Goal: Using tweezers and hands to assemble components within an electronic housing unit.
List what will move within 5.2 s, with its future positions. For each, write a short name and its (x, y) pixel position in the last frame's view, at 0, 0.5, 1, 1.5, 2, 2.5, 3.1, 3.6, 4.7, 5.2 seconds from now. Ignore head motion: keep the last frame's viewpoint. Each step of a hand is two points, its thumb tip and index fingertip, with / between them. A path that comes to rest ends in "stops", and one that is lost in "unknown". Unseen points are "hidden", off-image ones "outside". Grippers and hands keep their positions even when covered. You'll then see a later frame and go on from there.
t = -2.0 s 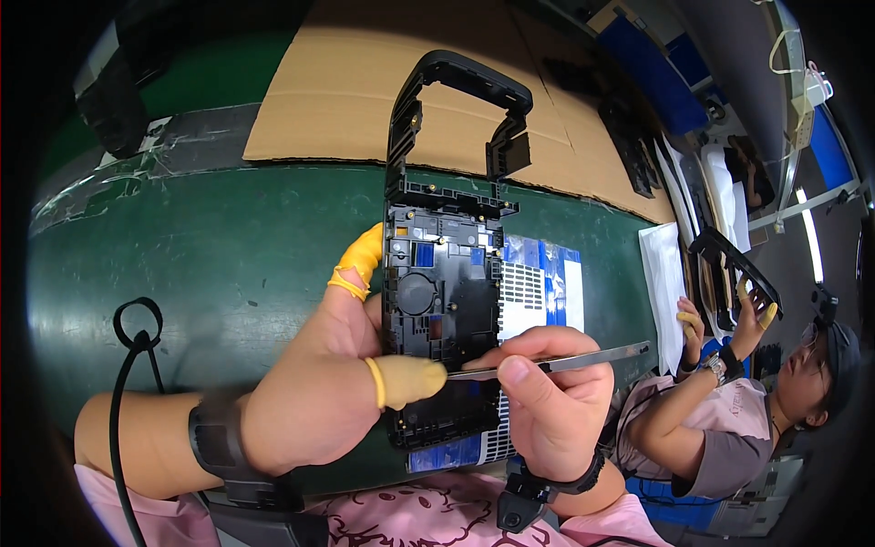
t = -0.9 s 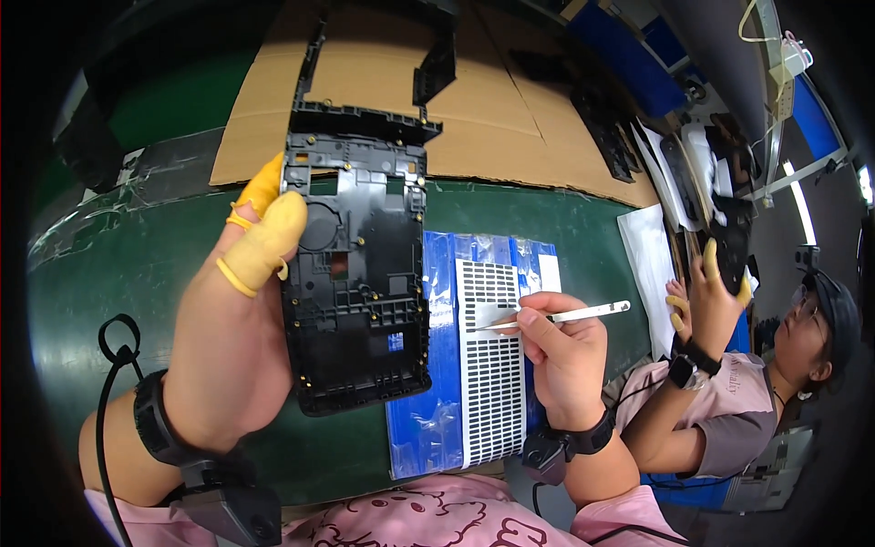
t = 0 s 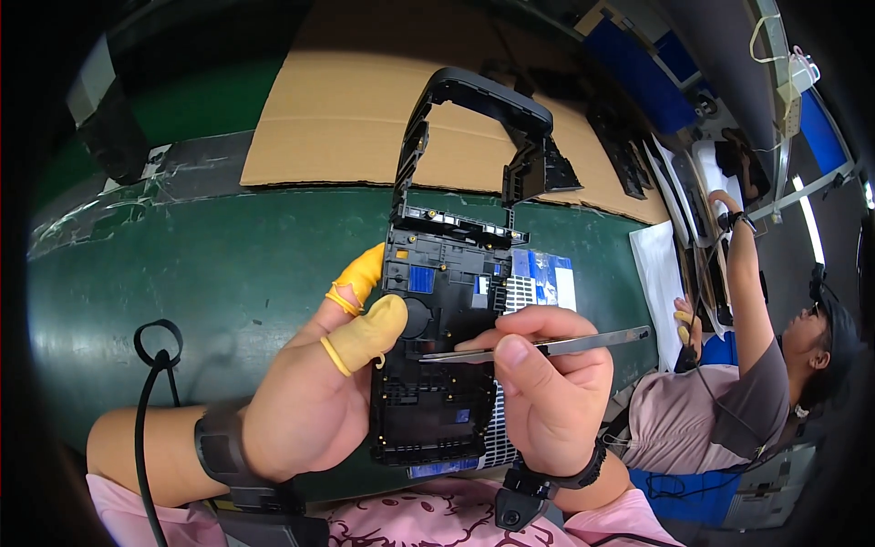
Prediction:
metal tweezers: (539, 349) (539, 345) (546, 349) (640, 377) (612, 351) (574, 317) (584, 331) (566, 365) (559, 359) (574, 322)
black plastic housing: (446, 284) (446, 284) (444, 284) (302, 33) (262, 61) (262, 61) (262, 61) (262, 61) hidden hidden
black plastic housing: (558, 167) (558, 167) (558, 167) (558, 167) (600, 144) (575, 166) (471, 245) (484, 279) (471, 277) (441, 196)
left hand: (400, 295)/(415, 246) (402, 296)/(419, 244) (406, 304)/(418, 244) (266, 40)/(272, 35) (532, 131)/(496, 114) (438, 101)/(440, 113) (399, 210)/(420, 211) (434, 269)/(454, 258) (456, 382)/(443, 255) (339, 117)/(394, 127)
right hand: (508, 347)/(506, 317) (510, 343)/(505, 313) (533, 353)/(526, 325) (632, 372)/(630, 354) (592, 344)/(586, 330) (540, 316)/(538, 305) (566, 331)/(565, 315) (528, 366)/(531, 339) (522, 362)/(523, 335) (547, 316)/(547, 301)

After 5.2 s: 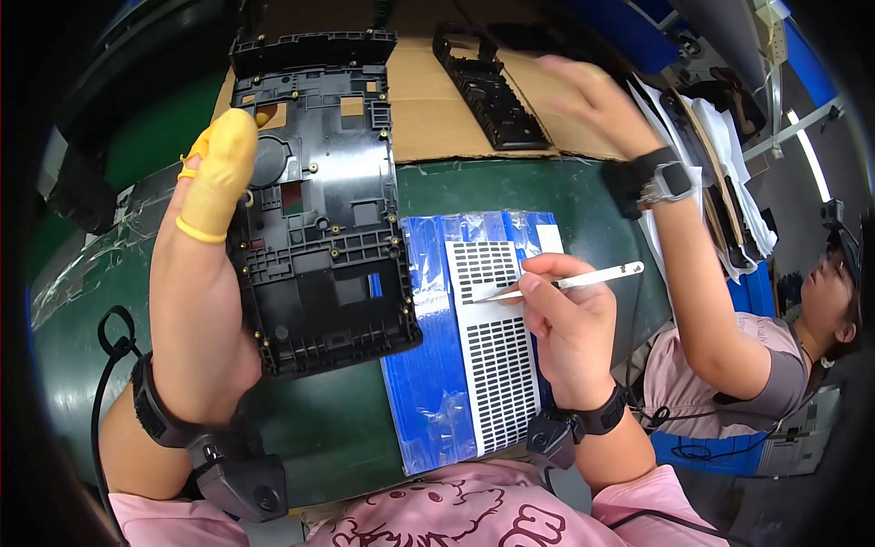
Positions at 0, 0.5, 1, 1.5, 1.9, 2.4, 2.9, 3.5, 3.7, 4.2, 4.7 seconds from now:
metal tweezers: (563, 283) (558, 283) (536, 313) (534, 311) (539, 313) (665, 335) (642, 329) (559, 282) (559, 275) (552, 278) (554, 332)
black plastic housing: (317, 164) (369, 203) (422, 257) (424, 257) (413, 254) (212, 51) (157, 62) hidden hidden hidden hidden
black plastic housing: (495, 96) (495, 96) (495, 96) (495, 96) (495, 96) (495, 96) (536, 71) (443, 203) (441, 215) (435, 232) (457, 263)
left hand: (215, 116)/(294, 106) (296, 182)/(350, 168) (350, 247)/(394, 229) (354, 245)/(398, 228) (352, 251)/(389, 227) (200, 52)/(201, 41) (470, 83)/(442, 81) (341, 144)/(382, 147) (346, 175)/(376, 172) (341, 194)/(368, 173) (393, 249)/(419, 231)
right hand: (531, 281)/(529, 264) (529, 278)/(528, 261) (504, 315)/(500, 281) (503, 314)/(501, 279) (518, 308)/(515, 280) (654, 328)/(654, 307) (629, 318)/(623, 300) (524, 283)/(521, 272) (526, 277)/(523, 268) (520, 280)/(516, 269) (517, 338)/(513, 312)

